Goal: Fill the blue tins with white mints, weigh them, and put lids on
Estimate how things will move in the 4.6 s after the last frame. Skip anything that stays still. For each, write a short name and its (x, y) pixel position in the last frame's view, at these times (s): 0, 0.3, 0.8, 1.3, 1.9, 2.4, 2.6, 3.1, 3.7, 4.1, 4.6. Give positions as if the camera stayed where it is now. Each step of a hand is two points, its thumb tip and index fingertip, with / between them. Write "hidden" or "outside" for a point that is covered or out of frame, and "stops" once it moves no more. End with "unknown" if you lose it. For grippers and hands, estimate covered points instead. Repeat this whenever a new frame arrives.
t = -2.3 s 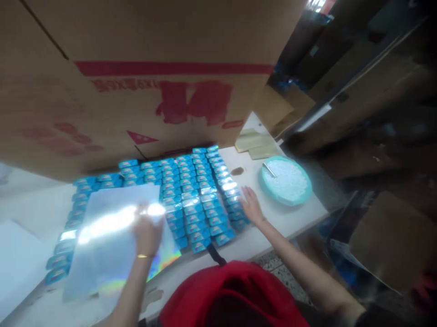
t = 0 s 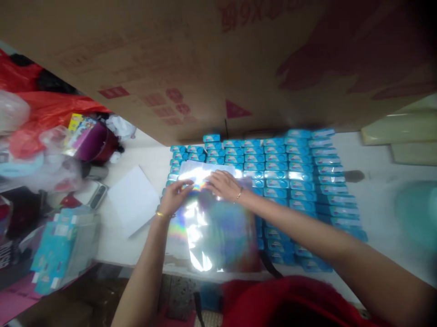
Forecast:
holographic sticker sheet: (218, 227) (228, 231) (225, 229) (235, 234) (237, 226) (239, 210) (235, 204) (232, 197) (228, 194) stops
small holographic sticker strip: hidden hidden hidden hidden hidden hidden hidden hidden (341, 237) (384, 241) (370, 231)
left hand: (193, 186)/(192, 184) (204, 190)/(202, 191) (207, 188)/(205, 193) (243, 193)/(238, 197) (243, 185)/(236, 191) (256, 167)/(256, 161) (264, 162)/(265, 158) (268, 173)/(268, 173) (326, 233)/(317, 235) (369, 237)/(366, 242) (364, 231)/(359, 234)
right hand: (205, 187)/(203, 181) (217, 195)/(214, 185) (241, 199)/(242, 197) (252, 195)/(254, 197) (269, 185)/(268, 188) (271, 162)/(271, 172) (269, 152)/(270, 163) (266, 148)/(267, 159) (362, 240)/(353, 244) (402, 242)/(400, 249) (385, 232)/(380, 236)

